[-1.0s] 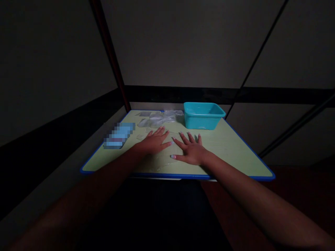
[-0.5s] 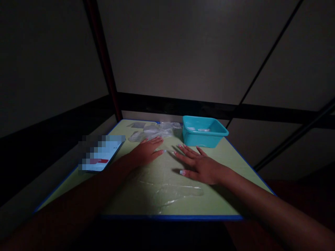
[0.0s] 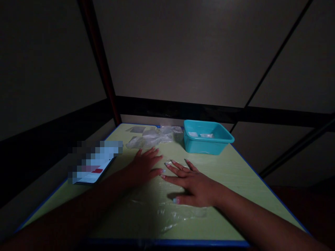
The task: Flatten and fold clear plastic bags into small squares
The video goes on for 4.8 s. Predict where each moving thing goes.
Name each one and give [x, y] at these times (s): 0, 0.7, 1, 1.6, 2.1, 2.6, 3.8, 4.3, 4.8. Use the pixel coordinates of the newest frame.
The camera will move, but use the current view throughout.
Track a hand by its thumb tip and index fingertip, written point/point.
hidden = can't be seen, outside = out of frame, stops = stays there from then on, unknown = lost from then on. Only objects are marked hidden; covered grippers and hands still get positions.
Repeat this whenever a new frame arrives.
clear plastic bag: [162, 201] [160, 192] [163, 202] [165, 198] stops
left hand: [161, 170]/[163, 157] [154, 157]/[152, 148] [154, 162]/[154, 151] [148, 156]/[148, 155] [150, 150]/[148, 149] [147, 153]/[147, 154] [153, 158]/[156, 160] [151, 161]/[155, 165] [152, 169]/[155, 173]
right hand: [174, 206]/[163, 177] [183, 187]/[175, 165] [187, 196]/[176, 171] [188, 182]/[181, 160] [188, 181]/[182, 160] unknown

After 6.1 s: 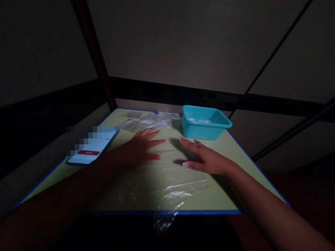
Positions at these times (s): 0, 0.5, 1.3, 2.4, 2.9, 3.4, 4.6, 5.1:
left hand: [159, 159]/[165, 142] [167, 174]/[174, 148] [169, 155]/[164, 124] [163, 172]/[164, 148] stops
right hand: [184, 166]/[177, 140] [184, 167]/[178, 144] [184, 172]/[178, 145] [189, 160]/[183, 150] [193, 149]/[192, 146] [191, 149]/[191, 148] [196, 148]/[193, 149] [191, 152]/[191, 155]

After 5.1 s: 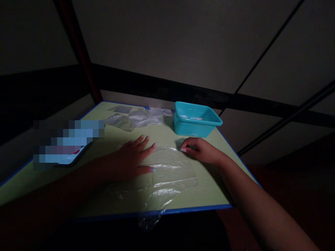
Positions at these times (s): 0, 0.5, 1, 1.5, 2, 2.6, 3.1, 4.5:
clear plastic bag: [154, 177] [157, 175] [156, 173] [159, 170] [158, 170] [158, 168] [156, 166] [155, 165]
left hand: [152, 170]/[154, 147] [155, 168]/[155, 145] [154, 166]/[155, 143] [168, 173]/[171, 144] [158, 162]/[151, 138] [156, 163]/[160, 144] [156, 165]/[159, 145] [154, 166]/[157, 146]
right hand: [183, 150]/[182, 152] [168, 163]/[163, 140] [176, 160]/[176, 139] [170, 163]/[166, 142] [172, 162]/[167, 141] [179, 152]/[177, 135] [187, 140]/[182, 140] [184, 144]/[185, 142]

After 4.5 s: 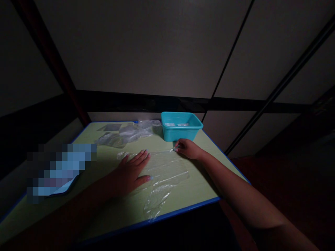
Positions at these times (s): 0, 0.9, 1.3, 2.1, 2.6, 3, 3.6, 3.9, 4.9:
left hand: [149, 177]/[150, 157] [149, 178]/[151, 157] [150, 177]/[151, 158] [149, 178]/[151, 158] [150, 178]/[151, 158] [149, 179]/[151, 158] [150, 174]/[151, 153] [147, 162]/[149, 148] [130, 155]/[128, 153]

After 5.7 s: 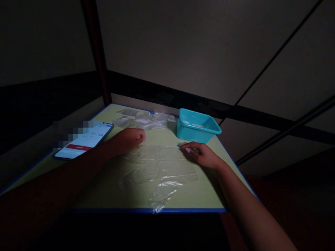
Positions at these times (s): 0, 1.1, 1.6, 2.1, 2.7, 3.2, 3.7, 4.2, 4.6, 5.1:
left hand: [144, 140]/[143, 142] [149, 154]/[148, 141] [148, 154]/[149, 140] [149, 147]/[148, 142] [140, 144]/[133, 143] [139, 147]/[134, 144] [139, 144]/[134, 142] [138, 147]/[135, 145] [133, 147]/[135, 145] [139, 140]/[137, 141]
right hand: [186, 150]/[181, 149] [187, 148]/[186, 152] [187, 149]/[187, 151] [186, 149]/[186, 151] [186, 150]/[186, 151] [189, 150]/[185, 151] [192, 150]/[185, 151] stops

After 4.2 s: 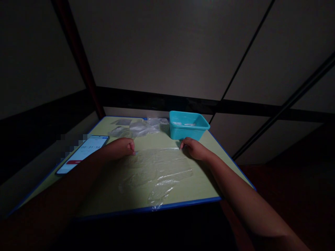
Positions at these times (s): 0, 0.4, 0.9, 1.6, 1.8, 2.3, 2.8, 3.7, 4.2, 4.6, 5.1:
left hand: [135, 153]/[131, 152] [130, 154]/[132, 152] [135, 147]/[133, 148] [137, 153]/[130, 151] [138, 150]/[131, 150] [138, 153]/[133, 152] [137, 151]/[131, 151] [139, 145]/[133, 143] [157, 166]/[152, 146] [154, 169]/[151, 146] [151, 160]/[150, 142]
right hand: [189, 149]/[181, 150] [188, 148]/[181, 149] [188, 147]/[181, 149] [188, 147]/[181, 149] [189, 147]/[181, 149] [187, 145]/[181, 147] [186, 145]/[180, 147] [186, 145]/[180, 147] [185, 146]/[180, 147] [185, 146]/[180, 147] [182, 145]/[177, 141]

